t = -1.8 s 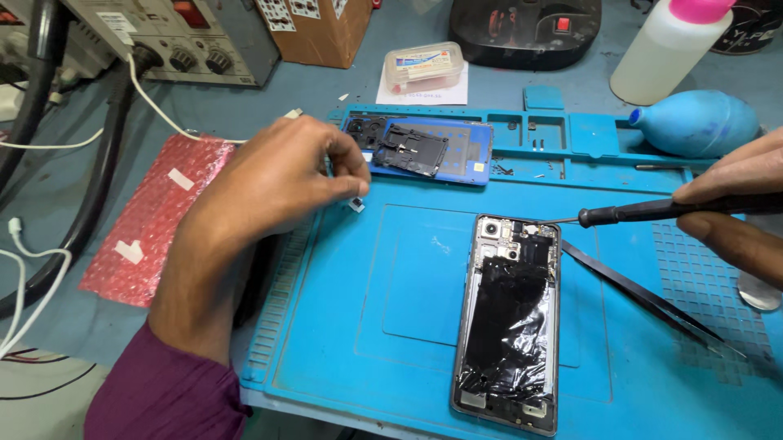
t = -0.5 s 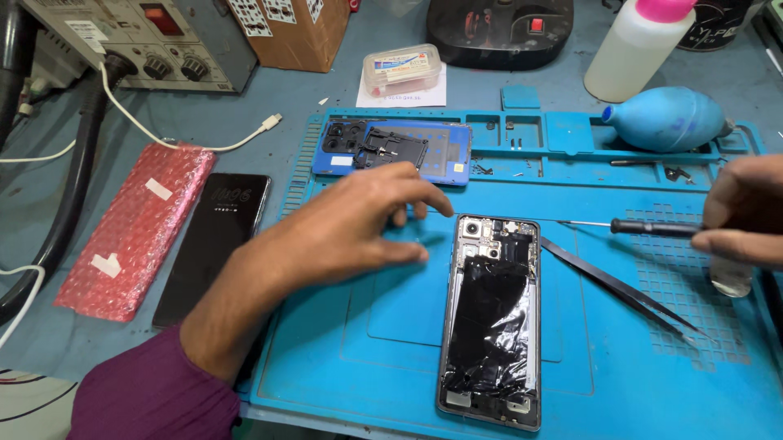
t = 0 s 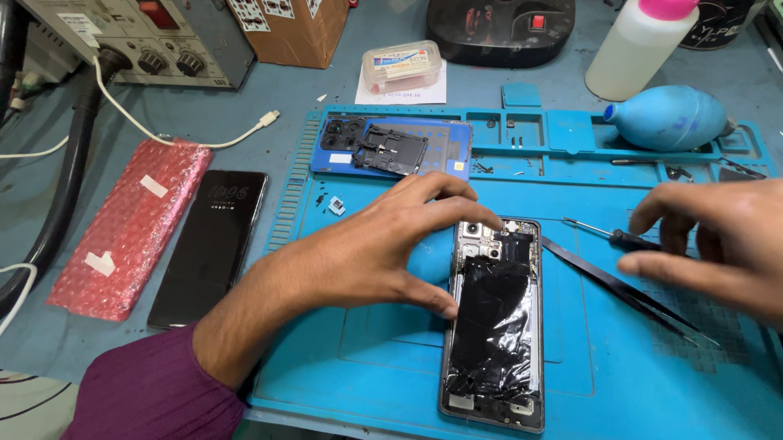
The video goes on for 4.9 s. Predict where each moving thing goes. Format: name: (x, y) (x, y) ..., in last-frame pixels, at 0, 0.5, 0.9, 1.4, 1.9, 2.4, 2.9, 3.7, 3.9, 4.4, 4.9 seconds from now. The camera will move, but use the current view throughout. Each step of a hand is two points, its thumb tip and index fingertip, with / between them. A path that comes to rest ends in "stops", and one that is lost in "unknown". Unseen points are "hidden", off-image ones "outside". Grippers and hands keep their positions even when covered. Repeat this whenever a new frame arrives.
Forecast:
motherboard with black film: (495, 296) (507, 228) (492, 210) (476, 206) (477, 206) (473, 207) stops
black tweezers: (624, 291) (603, 258) (626, 189) (670, 183) (542, 281) (547, 278) (538, 270) (573, 275) (573, 273) (651, 195) (625, 223)
left hand: (451, 318)/(495, 218) (483, 256)/(486, 233) (471, 229)/(445, 220) (458, 221)/(436, 213) (457, 221)/(434, 215) (455, 220)/(430, 215) (458, 223)/(433, 216) (457, 223)/(433, 216) (458, 223)/(433, 216) (452, 221)/(432, 213) (452, 221)/(428, 214)
right hand: (633, 277)/(648, 237) (624, 285)/(601, 236) (624, 233)/(607, 179) (613, 213)/(607, 224) (561, 299)/(502, 266) (563, 290)/(506, 258) (551, 286)/(516, 261) (534, 296)/(526, 274) (530, 295)/(524, 276) (592, 191)/(579, 219) (588, 236)/(582, 225)

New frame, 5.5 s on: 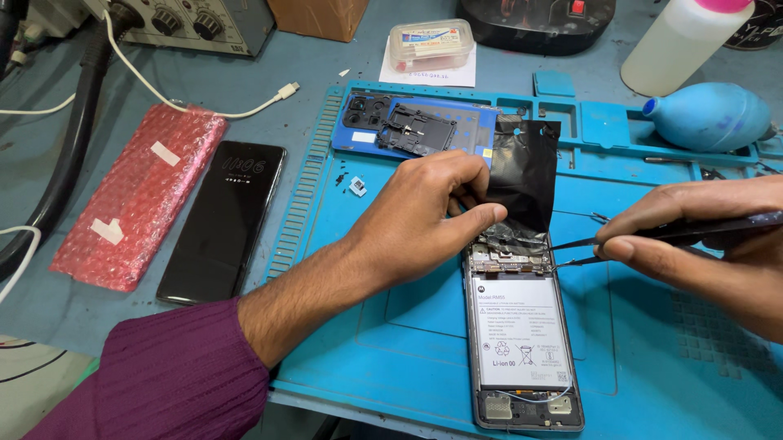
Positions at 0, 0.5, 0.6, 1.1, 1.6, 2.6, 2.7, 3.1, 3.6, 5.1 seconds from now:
motherboard with black film: (520, 202) (522, 201) (520, 200) (517, 196) (513, 180) (478, 135) (472, 135) (474, 141) (476, 145) (536, 167)
black tweezers: (679, 235) (685, 243) (684, 239) (671, 237) (677, 222) (706, 185) (712, 189) (702, 199) (693, 203) (612, 224)
left hand: (501, 214)/(473, 207) (503, 214)/(475, 207) (502, 215)/(474, 207) (497, 214)/(469, 206) (492, 194)/(464, 186) (469, 150)/(468, 140) (465, 150)/(464, 141) (455, 160)/(432, 91) (473, 174)/(463, 147) (528, 193)/(518, 139)
right hand: (614, 247)/(601, 241) (628, 267)/(608, 254) (633, 260)/(614, 245) (645, 250)/(611, 243) (673, 231)/(645, 217) (688, 184)/(667, 166) (681, 190)/(661, 172) (668, 208)/(646, 187) (673, 210)/(638, 188) (609, 264)/(604, 237)

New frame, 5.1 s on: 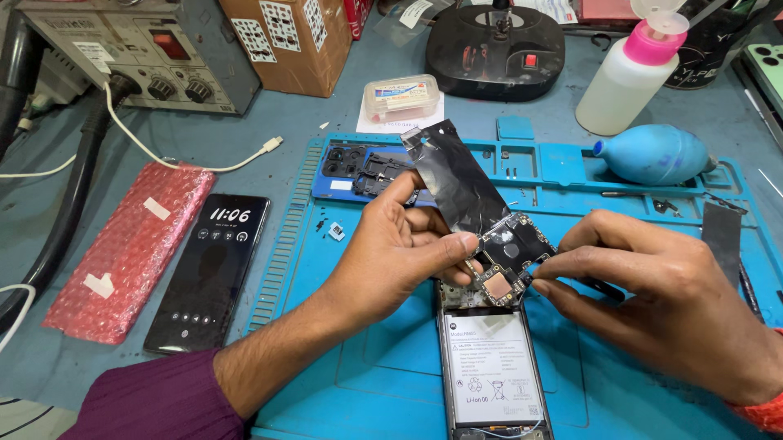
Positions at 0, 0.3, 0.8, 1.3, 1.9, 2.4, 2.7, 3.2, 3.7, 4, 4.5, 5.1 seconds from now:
motherboard with black film: (477, 213) (479, 214) (469, 203) (374, 104) (397, 104) (390, 101) (399, 142) (398, 149) stops
left hand: (469, 238)/(462, 187) (472, 243)/(465, 191) (459, 233)/(452, 182) (375, 149)/(349, 98) (373, 155)/(360, 124) (365, 142)/(351, 114) (371, 149)/(345, 102) (374, 160)/(354, 114) (378, 170)/(364, 118) (381, 174)/(366, 128) (383, 173)/(363, 129) (371, 161)/(351, 119)
right hand: (554, 300)/(545, 275) (559, 301)/(552, 276) (578, 289)/(586, 275) (582, 284)/(603, 289) (560, 313)/(554, 297) (553, 321)/(552, 304) (557, 319)/(558, 304) (560, 309)/(559, 294) (561, 304)/(560, 290) (562, 302)/(556, 287) (598, 294)/(600, 288) (586, 262)/(610, 274)

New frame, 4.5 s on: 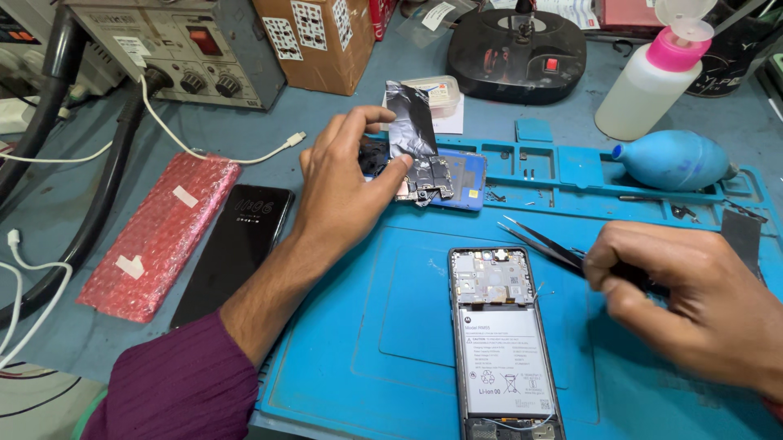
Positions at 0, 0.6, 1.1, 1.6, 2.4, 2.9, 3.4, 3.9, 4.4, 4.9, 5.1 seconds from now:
opened phone chassis with battery: (502, 346) (502, 346) (502, 346) (502, 346) (502, 346) (531, 365) (524, 365) (375, 338) (292, 318) (273, 307) (273, 307)
black tweezers: (563, 254) (563, 254) (563, 254) (579, 253) (619, 235) (640, 242) (611, 227) stops
left hand: (406, 164)/(390, 121) (395, 152)/(379, 111) (374, 137)/(362, 112) (380, 141)/(370, 119) (379, 140)/(371, 119) (602, 436)/(542, 287) outside/(586, 320) (470, 430)/(428, 300) (361, 365)/(307, 254) (473, 401)/(423, 285) (684, 399)/(660, 285)
right hand: (610, 286)/(612, 281) (599, 255)/(622, 268) (586, 270)/(598, 242) (608, 273)/(616, 261) (640, 259)/(653, 230) (653, 273)/(664, 244) (657, 357)/(653, 327) (673, 365)/(662, 330) (653, 337)/(645, 312) (637, 367)/(628, 338) (635, 387)/(626, 350)

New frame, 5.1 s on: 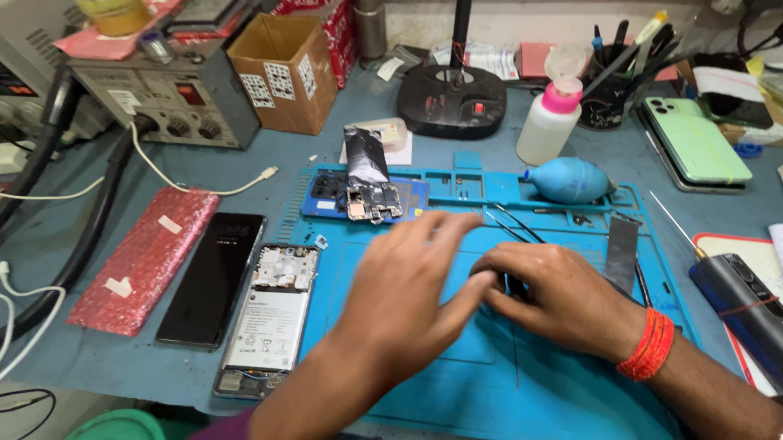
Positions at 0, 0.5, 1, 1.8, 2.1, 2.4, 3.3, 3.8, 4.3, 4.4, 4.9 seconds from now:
black screwdriver: hidden hidden hidden hidden hidden hidden (569, 287) (522, 285) (524, 295) (526, 291) (556, 292)
black tweezers: (520, 230) (520, 230) (520, 230) (520, 230) (520, 230) (520, 230) (520, 230) (493, 247) (487, 285) (484, 281) (512, 285)
left hand: (483, 280)/(471, 223) (526, 273)/(515, 239) (524, 236)/(515, 239) (511, 265)/(499, 233) (510, 266)/(499, 235) (508, 270)/(500, 231) (446, 281)/(447, 250) (446, 286)/(457, 254) (439, 289)/(446, 269) (440, 286)/(444, 268) (449, 283)/(456, 266)
right hand: (487, 300)/(484, 280) (501, 283)/(495, 270) (487, 251)/(474, 243) (492, 282)/(485, 261) (493, 286)/(487, 264) (488, 284)/(476, 261) (546, 310)/(569, 283) (488, 308)/(517, 275) (481, 304)/(490, 282) (480, 302)/(490, 281) (511, 295)/(516, 271)

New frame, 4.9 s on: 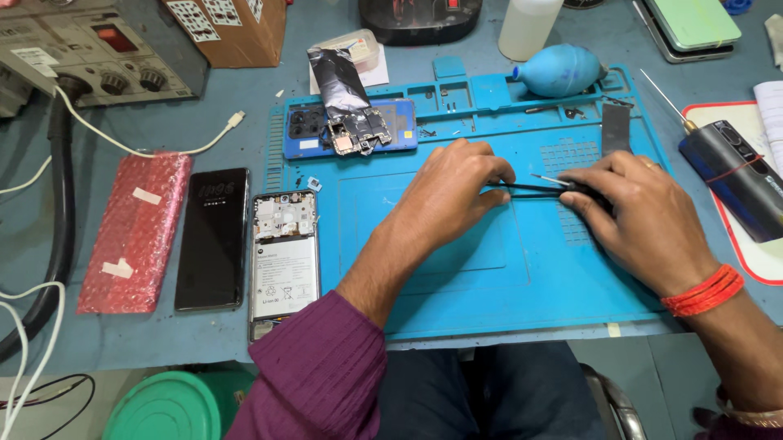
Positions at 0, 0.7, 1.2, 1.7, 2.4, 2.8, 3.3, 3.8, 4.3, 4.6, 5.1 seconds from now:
black screwdriver: (590, 189) (622, 175) (596, 183) (599, 193) stops
black tweezers: (544, 191) (585, 158) (563, 157) (551, 155) stops
blue phone wrapped in white paper: (772, 122) (772, 122) (772, 122) (772, 122) (772, 122) (772, 122) (772, 122) (749, 133) (544, 138) (482, 137) (497, 152)
left hand: (505, 201)/(509, 184) (509, 207)/(510, 179) (481, 213)/(484, 169) (456, 222)/(463, 168) (464, 224)/(474, 164) (468, 225)/(480, 163) (470, 223)/(481, 162) (469, 218)/(474, 164) (519, 134)/(497, 83) (464, 87)/(491, 84) (488, 79)/(534, 110)
right hand: (565, 201)/(565, 178) (610, 191)/(628, 151) (524, 197)/(533, 166) (564, 180)/(577, 154) outside outside (780, 143)/outside (709, 139)/(757, 94) (547, 176)/(555, 88) (511, 158)/(506, 106) (527, 153)/(529, 143)

